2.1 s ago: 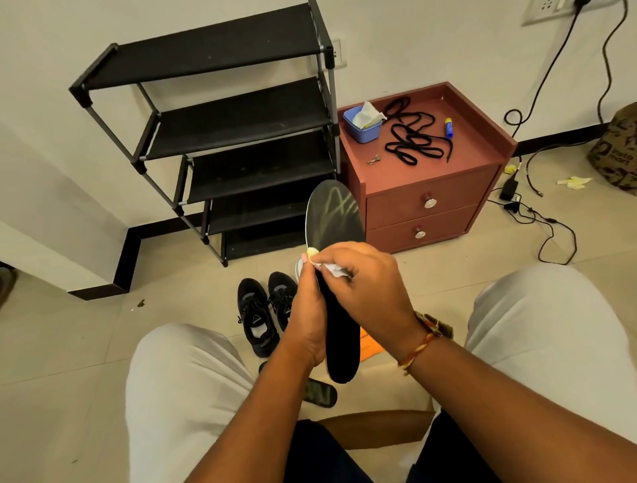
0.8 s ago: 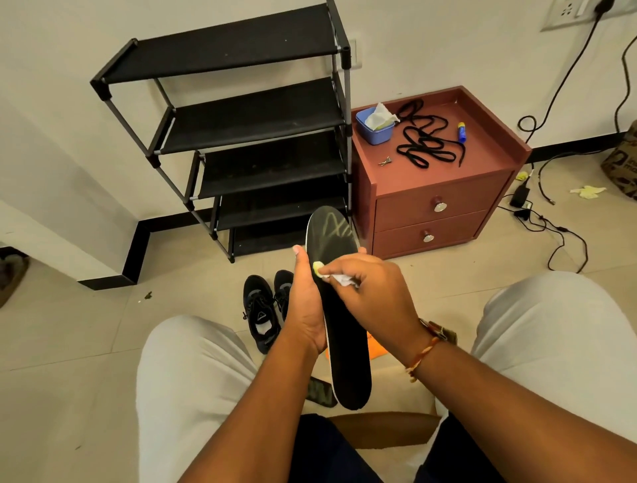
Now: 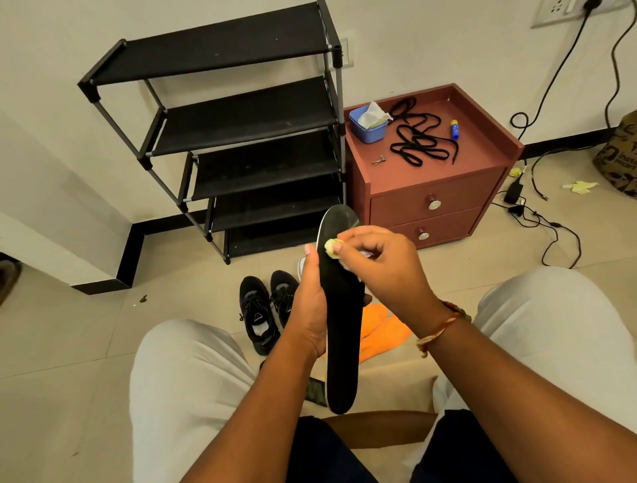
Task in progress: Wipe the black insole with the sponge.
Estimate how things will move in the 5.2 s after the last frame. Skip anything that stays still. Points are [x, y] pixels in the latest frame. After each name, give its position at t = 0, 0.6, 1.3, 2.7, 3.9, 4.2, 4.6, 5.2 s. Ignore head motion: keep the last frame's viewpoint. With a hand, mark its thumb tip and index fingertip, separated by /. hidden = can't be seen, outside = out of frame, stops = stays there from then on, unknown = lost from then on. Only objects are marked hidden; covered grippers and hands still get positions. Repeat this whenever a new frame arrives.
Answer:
black insole: [343, 307] [342, 306] [341, 305] [348, 316] [323, 301] [351, 308] [331, 296] [353, 307]
small yellow and white sponge: [334, 248] [363, 237] [349, 253] [328, 246] [306, 277] [358, 218] [327, 256] [364, 214]
left hand: [313, 245]/[358, 254] [312, 248]/[357, 260] [314, 243]/[358, 254] [325, 255]/[365, 263] [284, 240]/[340, 244] [320, 247]/[370, 258] [291, 244]/[335, 245] [328, 251]/[372, 265]
right hand: [339, 245]/[336, 247] [369, 233]/[363, 231] [362, 258]/[352, 253] [341, 253]/[329, 247] [319, 286]/[308, 280] [367, 224]/[358, 217] [338, 269]/[329, 261] [376, 219]/[367, 209]

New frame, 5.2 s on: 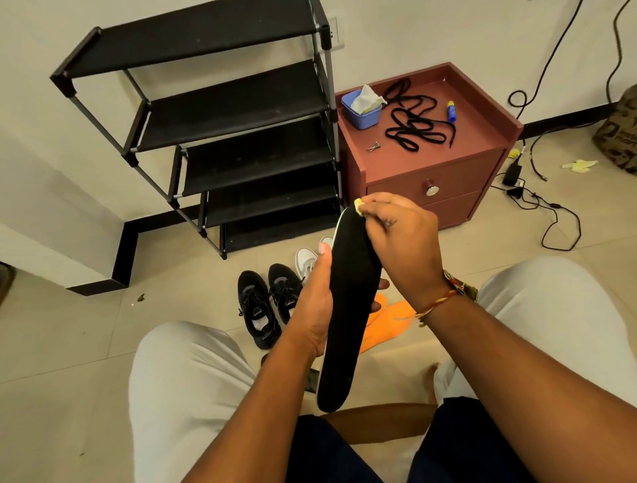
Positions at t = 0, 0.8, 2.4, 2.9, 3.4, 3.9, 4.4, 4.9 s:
black insole: [350, 304] [335, 295] [276, 271] [318, 290] [340, 297] [304, 281] [346, 271] [351, 311]
small yellow and white sponge: [359, 206] [322, 239] [307, 286] [310, 271] [365, 230] [347, 306] [361, 298] [351, 328]
left hand: [323, 246]/[369, 259] [290, 238]/[343, 239] [211, 250]/[266, 234] [264, 241]/[322, 240] [294, 242]/[349, 251] [242, 254]/[294, 244] [290, 269]/[302, 277] [294, 338]/[297, 344]
right hand: [371, 211]/[362, 201] [337, 251]/[325, 240] [322, 291]/[312, 285] [320, 277]/[308, 271] [372, 226]/[362, 222] [326, 291]/[326, 302] [352, 283]/[355, 286] [348, 312]/[350, 322]

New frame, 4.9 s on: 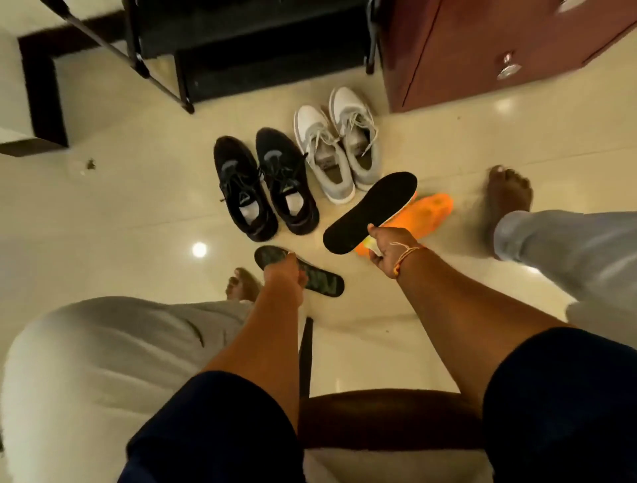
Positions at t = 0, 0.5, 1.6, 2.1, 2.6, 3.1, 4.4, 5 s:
black insole: [371, 212] [373, 206] hidden outside stops
black insole with yellowish streaks: [302, 272] [297, 267] [307, 231] [289, 299] [353, 260] [337, 212] [198, 175] [270, 170]
small yellow and white sponge: [371, 245] [367, 242] [350, 220] [422, 394] [414, 342] [395, 311] [354, 319] [320, 388]
left hand: [293, 252]/[297, 259] [316, 268]/[292, 258] [306, 234]/[292, 232] [293, 314]/[349, 311] [331, 283]/[406, 257] [295, 254]/[396, 234] [194, 247]/[362, 239] [245, 247]/[385, 234]
right hand: [370, 225]/[371, 236] [363, 227]/[364, 234] [339, 203]/[343, 206] [420, 356]/[408, 380] [406, 326]/[403, 301] [401, 293]/[376, 275] [376, 325]/[353, 312] [336, 391]/[305, 397]

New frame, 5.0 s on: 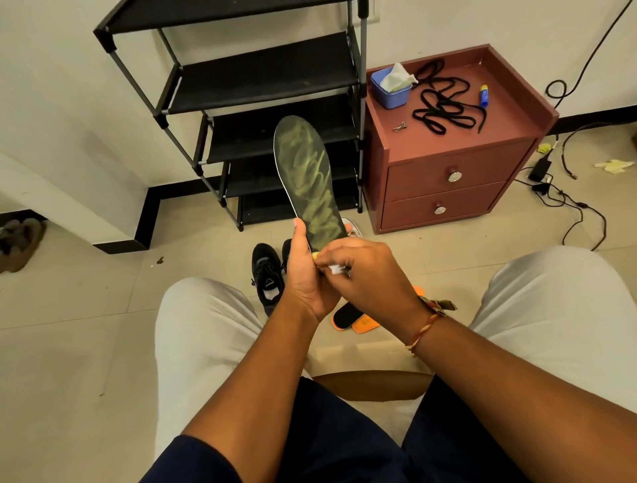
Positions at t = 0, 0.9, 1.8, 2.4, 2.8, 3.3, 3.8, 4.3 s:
black insole with yellowish streaks: [314, 194] [363, 208] [355, 205] [330, 190] [301, 191] [315, 197] [328, 191] [345, 189]
small yellow and white sponge: [323, 261] [363, 216] [340, 240] [354, 229] [324, 266] [325, 260] [332, 256] [365, 221]
left hand: [302, 218]/[348, 224] [337, 230]/[375, 237] [324, 233]/[370, 237] [315, 227]/[365, 226] [289, 214]/[342, 224] [300, 219]/[357, 227] [309, 221]/[359, 227] [323, 227]/[368, 223]
right hand: [329, 266]/[318, 262] [369, 217]/[362, 212] [347, 241]/[339, 235] [360, 235]/[354, 227] [331, 269]/[322, 265] [330, 267]/[319, 265] [338, 258]/[327, 256] [368, 222]/[363, 217]

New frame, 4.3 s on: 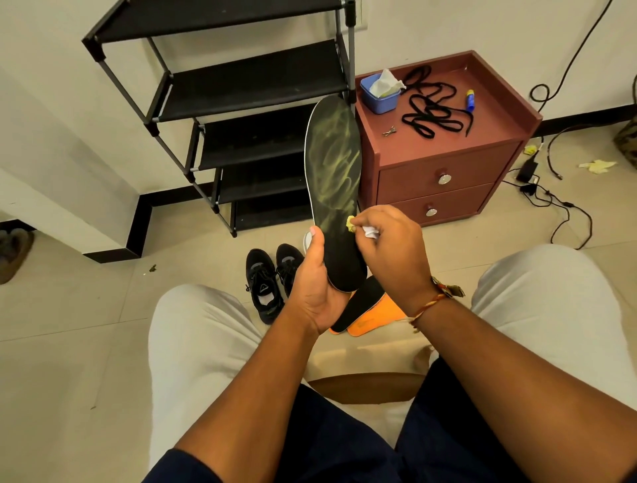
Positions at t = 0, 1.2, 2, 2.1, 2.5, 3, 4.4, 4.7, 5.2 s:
black insole with yellowish streaks: [335, 193] [306, 228] [319, 225] [324, 229] [327, 232] [340, 234] [354, 246] [344, 246] [333, 242]
small yellow and white sponge: [356, 225] [319, 261] [323, 256] [340, 237] [326, 253] [363, 221] [379, 207] [354, 228] [324, 258]
left hand: [315, 232]/[359, 227] [276, 224]/[345, 233] [287, 224]/[354, 229] [292, 225]/[356, 225] [295, 227]/[362, 238] [305, 228]/[357, 234] [321, 229]/[378, 248] [315, 229]/[367, 242] [309, 230]/[345, 232]
right hand: [360, 226]/[354, 221] [327, 262]/[313, 258] [331, 254]/[319, 250] [348, 237]/[338, 231] [333, 254]/[322, 249] [370, 223]/[361, 217] [384, 207]/[378, 201] [360, 232]/[349, 226] [332, 260]/[320, 257]

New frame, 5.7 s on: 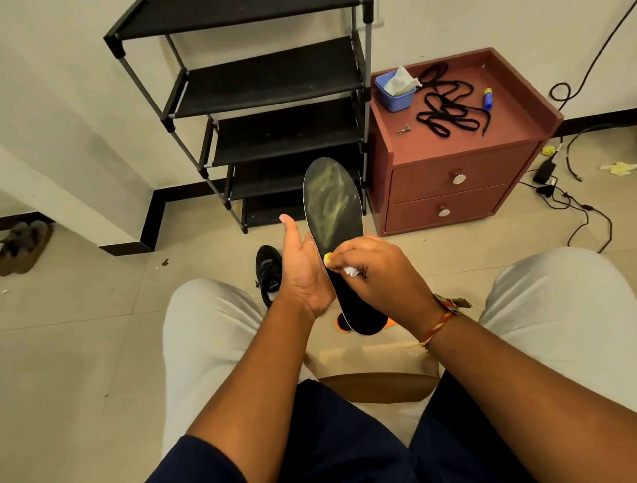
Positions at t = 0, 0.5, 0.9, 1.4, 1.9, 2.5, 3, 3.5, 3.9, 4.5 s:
black insole with yellowish streaks: [340, 244] [351, 250] [362, 260] [361, 255] [346, 248] [359, 254] [361, 256] [344, 268] [369, 279] [359, 275]
small yellow and white sponge: [334, 263] [342, 252] [370, 220] [361, 225] [334, 250] [396, 202] [366, 220] [326, 255] [373, 206] [354, 239]
left hand: [286, 216]/[342, 218] [309, 225]/[367, 228] [327, 229]/[384, 235] [324, 229]/[379, 231] [309, 221]/[364, 227] [320, 224]/[373, 237] [331, 226]/[370, 225] [294, 220]/[358, 228] [341, 227]/[391, 245] [324, 221]/[383, 234]
right hand: [340, 266]/[332, 264] [350, 254]/[340, 250] [377, 224]/[367, 218] [367, 226]/[358, 221] [337, 251]/[328, 248] [398, 202]/[393, 194] [368, 220]/[365, 214] [333, 260]/[320, 254] [377, 206]/[371, 200] [349, 233]/[342, 227]

